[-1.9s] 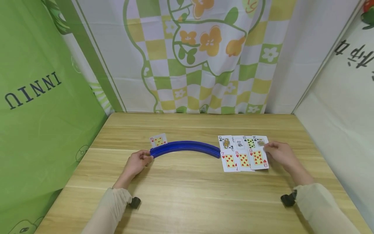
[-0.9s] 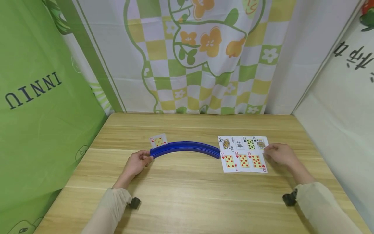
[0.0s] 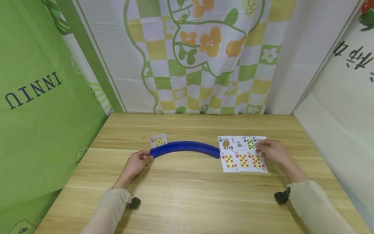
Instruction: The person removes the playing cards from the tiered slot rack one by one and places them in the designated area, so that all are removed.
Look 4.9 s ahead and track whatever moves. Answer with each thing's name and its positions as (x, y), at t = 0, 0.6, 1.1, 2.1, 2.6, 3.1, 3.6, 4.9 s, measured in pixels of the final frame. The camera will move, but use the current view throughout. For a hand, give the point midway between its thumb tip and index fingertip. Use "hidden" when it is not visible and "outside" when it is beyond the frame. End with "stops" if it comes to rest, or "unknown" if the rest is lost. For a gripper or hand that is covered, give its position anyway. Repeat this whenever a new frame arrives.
right hand: (257, 145) (247, 144) (239, 143) (223, 138) (216, 137) (206, 138) (200, 138) (183, 138)

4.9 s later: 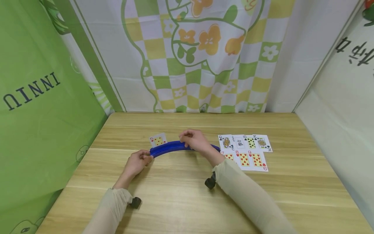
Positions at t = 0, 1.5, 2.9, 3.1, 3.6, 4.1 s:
five of diamonds playing card: (158, 141) (159, 141) (163, 138) (164, 139) (173, 141) (181, 143)
right hand: (182, 137) (168, 134) (171, 133) (173, 133) (180, 134) (188, 134)

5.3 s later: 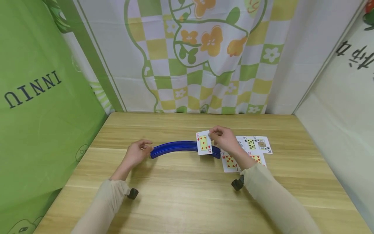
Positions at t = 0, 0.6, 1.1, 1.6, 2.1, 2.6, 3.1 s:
five of diamonds playing card: (204, 143) (215, 144) (225, 145) (235, 147) (245, 149) (257, 152) (267, 155)
left hand: (156, 145) (160, 141) (162, 139) (161, 137) (162, 134) (162, 131) (162, 127)
right hand: (211, 133) (222, 135) (233, 136) (242, 137) (252, 139) (265, 142) (274, 144)

